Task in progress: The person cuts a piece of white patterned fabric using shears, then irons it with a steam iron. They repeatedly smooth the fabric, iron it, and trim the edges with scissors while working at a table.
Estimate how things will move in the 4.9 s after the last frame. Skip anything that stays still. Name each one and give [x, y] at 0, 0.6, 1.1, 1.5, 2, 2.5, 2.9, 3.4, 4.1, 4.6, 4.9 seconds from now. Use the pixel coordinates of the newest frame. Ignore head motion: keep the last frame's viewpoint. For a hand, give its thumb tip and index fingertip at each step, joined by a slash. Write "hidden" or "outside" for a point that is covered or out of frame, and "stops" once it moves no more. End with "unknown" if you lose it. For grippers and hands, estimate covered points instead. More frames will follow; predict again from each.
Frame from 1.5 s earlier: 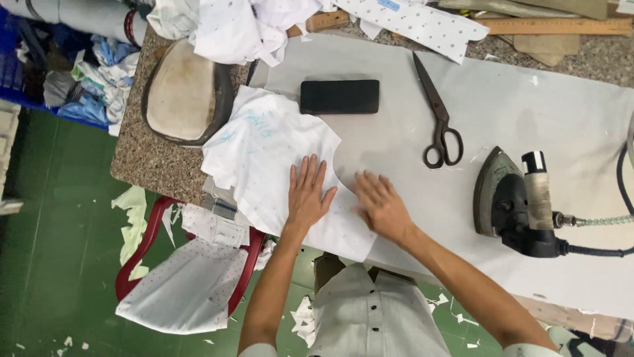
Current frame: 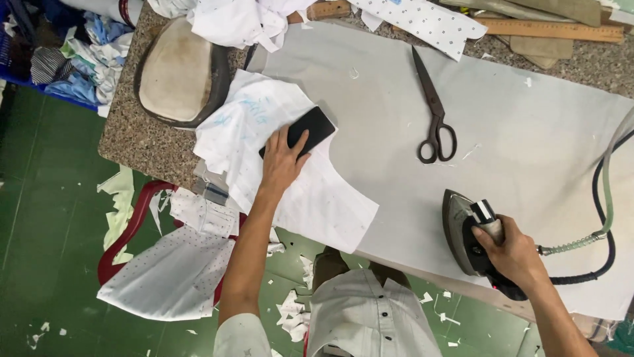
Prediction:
black rectangular weight block: [300, 135] [289, 127] [289, 127] [289, 127] [289, 127] [289, 127] [289, 127] [289, 127] [302, 127] stops
steam iron: [482, 243] [339, 176] [328, 168] [329, 171] [330, 170] [341, 174] [347, 178] [345, 179] [371, 227] [380, 230] [384, 230]
left hand: [309, 151]/[306, 131] [387, 267]/[386, 255] [386, 230]/[376, 222] [393, 219]/[371, 202] [390, 219]/[375, 203] [393, 221]/[376, 204] [404, 234]/[381, 213] [409, 249]/[391, 222] [296, 140]/[288, 107] [296, 147]/[294, 117] [295, 147]/[293, 119]
right hand: [478, 232]/[494, 222] [318, 178]/[322, 156] [300, 164]/[317, 153] [300, 167]/[316, 157] [298, 169]/[315, 156] [314, 171]/[329, 161] [320, 174]/[335, 166] [318, 177]/[334, 169] [353, 206]/[370, 213] [367, 209]/[382, 216] [370, 208]/[386, 216]

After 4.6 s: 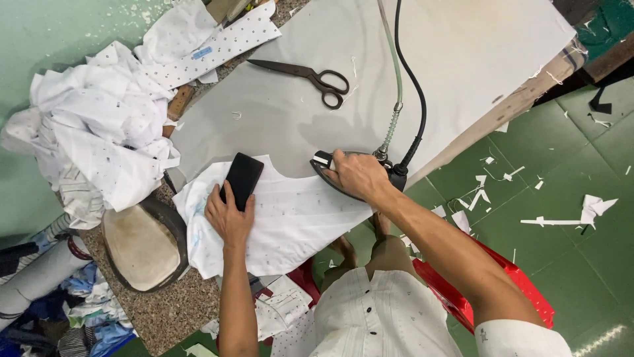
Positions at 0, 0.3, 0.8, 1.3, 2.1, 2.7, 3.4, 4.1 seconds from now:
black rectangular weight block: [241, 181] [240, 182] [328, 198] [294, 131] [280, 125] [277, 113] [273, 110] [273, 110]
steam iron: [355, 175] [357, 171] [388, 140] [424, 69] stops
large dark tailor's shears: [305, 72] [305, 72] [305, 72] [305, 72] [303, 73] [351, 106] [380, 200] [388, 235]
white patterned fabric piece: [267, 216] [267, 216] [267, 216] [267, 216] [259, 214] [247, 204] [248, 206] [243, 215]
left hand: [251, 195]/[226, 180] [251, 196]/[228, 183] [338, 211]/[332, 188] [279, 152]/[294, 122] [238, 177]/[216, 172] [292, 123]/[275, 110] [276, 216]/[247, 209] [285, 222]/[255, 211]
right hand: [328, 173]/[343, 166] [328, 170]/[345, 162] [365, 146]/[380, 131] [421, 61]/[430, 40] [345, 100]/[322, 77] [370, 140]/[368, 129] [399, 233]/[397, 229] [406, 263]/[418, 265]

